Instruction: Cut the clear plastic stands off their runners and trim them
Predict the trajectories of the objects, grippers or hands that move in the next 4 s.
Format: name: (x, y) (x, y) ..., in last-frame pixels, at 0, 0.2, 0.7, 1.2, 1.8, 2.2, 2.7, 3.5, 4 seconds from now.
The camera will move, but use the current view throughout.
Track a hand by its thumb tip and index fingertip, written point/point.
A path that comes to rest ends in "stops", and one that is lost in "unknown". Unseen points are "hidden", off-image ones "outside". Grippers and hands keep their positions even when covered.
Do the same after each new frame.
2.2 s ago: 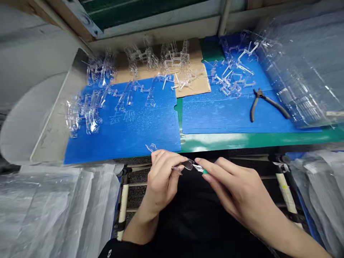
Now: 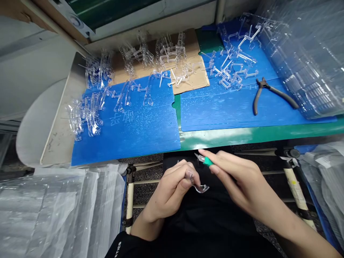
green utility knife: (207, 161) (208, 160) (207, 179) (204, 172) (226, 165) (210, 171) (220, 170) (205, 181) (146, 190)
clear plastic stand: (196, 183) (195, 179) (195, 179) (193, 172) (179, 169) (168, 163) (187, 173) (179, 177) (84, 226)
left hand: (190, 177)/(198, 186) (189, 176)/(198, 186) (190, 177)/(197, 188) (189, 174)/(196, 185) (172, 168)/(186, 160) (139, 150)/(131, 151) (191, 188)/(190, 169) (183, 181)/(184, 178) outside/(4, 245)
right hand: (213, 171)/(197, 154) (212, 165)/(197, 151) (214, 186)/(195, 164) (212, 176)/(197, 156) (202, 167)/(201, 155) (188, 176)/(190, 170) (197, 179)/(196, 177) (184, 187)/(180, 172) (115, 208)/(123, 200)

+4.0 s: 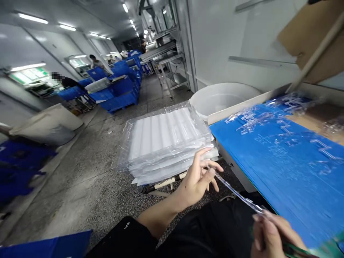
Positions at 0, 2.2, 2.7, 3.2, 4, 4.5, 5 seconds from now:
green utility knife: (290, 249) outside stops

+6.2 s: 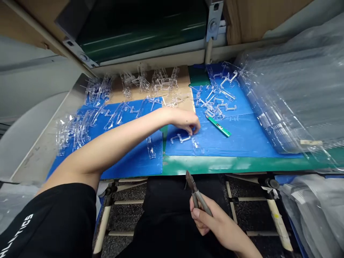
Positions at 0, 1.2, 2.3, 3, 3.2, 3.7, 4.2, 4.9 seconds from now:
green utility knife: (219, 127) (219, 127) (219, 127) (219, 127) (211, 120) (200, 155) (176, 188) (178, 188)
dark-handled cutting pliers: (197, 195) (175, 191) (221, 146) (245, 120) (248, 126) stops
clear plastic stand: (196, 142) (152, 169) (140, 139) (191, 92) (209, 60) (156, 167) (143, 186) (151, 189)
clear plastic runner: (181, 138) (169, 167) hidden (200, 107) hidden hidden hidden hidden
left hand: (190, 134)/(193, 135) (155, 168)/(153, 176) (152, 147)/(145, 151) (192, 103)/(189, 106) (212, 76)/(214, 70) (159, 170)/(166, 167) (145, 184)/(152, 185) (151, 188)/(157, 188)
right hand: (190, 206)/(193, 213) (162, 204)/(166, 207) (210, 153)/(215, 151) (233, 126)/(245, 119) (208, 125)/(216, 121) (198, 159)/(194, 157) (174, 194)/(164, 179) (177, 193)/(168, 178)

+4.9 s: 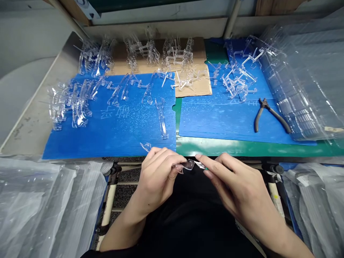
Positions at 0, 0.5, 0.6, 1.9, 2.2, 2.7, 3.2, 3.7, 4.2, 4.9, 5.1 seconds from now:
green utility knife: (204, 167) (222, 167) (223, 166) (207, 184) (208, 182) (221, 167) (211, 166) (218, 170) (202, 181) (208, 153) (211, 176)
clear plastic stand: (180, 166) (188, 176) (191, 179) (195, 183) (196, 181) (189, 177) (167, 159) (193, 176) (179, 175) (182, 180) (192, 170)
left hand: (180, 164)/(185, 165) (189, 164)/(195, 177) (192, 164)/(198, 179) (191, 183)/(198, 195) (192, 181)/(198, 195) (180, 172)/(196, 181) (136, 150)/(130, 142) (188, 177)/(196, 177) (184, 180)/(181, 176) (189, 183)/(182, 180) (190, 175)/(191, 179)
right hand: (208, 170)/(196, 156) (200, 172)/(197, 161) (199, 171)/(199, 168) (213, 192)/(200, 183) (214, 192)/(203, 184) (210, 168)/(208, 166) (197, 170)/(199, 169) (196, 179)/(198, 170) (206, 189)/(196, 175) (210, 160)/(204, 152) (193, 175)/(195, 165)

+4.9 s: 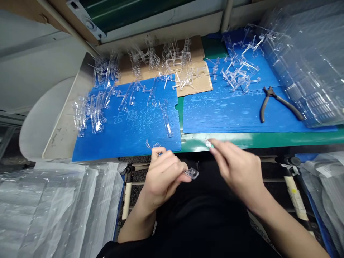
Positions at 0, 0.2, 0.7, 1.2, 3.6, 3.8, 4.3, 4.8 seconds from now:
green utility knife: (211, 146) (214, 167) (224, 154) (257, 155) outside (256, 164) (216, 169) (222, 153)
clear plastic stand: (166, 118) (166, 118) (166, 118) (166, 118) (192, 130) (194, 146) (188, 160) (193, 170)
clear plastic stand: (185, 171) (194, 162) (194, 164) (202, 164) hidden hidden hidden hidden
left hand: (191, 173)/(186, 171) (192, 166)/(194, 170) (190, 172)/(195, 140) (183, 175)/(190, 166) (215, 141)/(215, 136) (201, 150)/(207, 149) (193, 161)/(200, 160) (196, 168)/(202, 173)
right hand: (212, 152)/(207, 146) (195, 166)/(197, 157) (200, 162)/(199, 160) (223, 157)/(225, 156) outside (261, 169)/(251, 163) (220, 171)/(211, 158) (223, 155)/(214, 146)

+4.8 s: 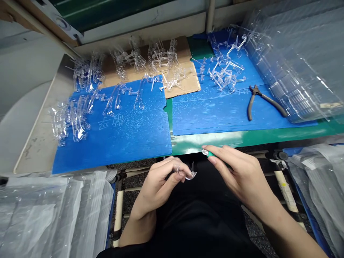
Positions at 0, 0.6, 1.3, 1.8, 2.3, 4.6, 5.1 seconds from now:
green utility knife: (210, 154) (200, 178) (197, 183) (202, 159) (219, 163) (202, 108) (216, 114)
clear plastic stand: (184, 173) (187, 177) (186, 181) (186, 188) (179, 186) hidden hidden
left hand: (184, 173)/(190, 177) (185, 179)/(190, 189) (186, 185)/(189, 193) (186, 187)/(192, 196) (177, 193)/(183, 199) unknown
right hand: (211, 157)/(203, 147) (205, 182)/(190, 167) (210, 188)/(188, 167) (208, 168)/(195, 150) (183, 180)/(181, 176) (203, 114)/(200, 108) (248, 113)/(264, 104)

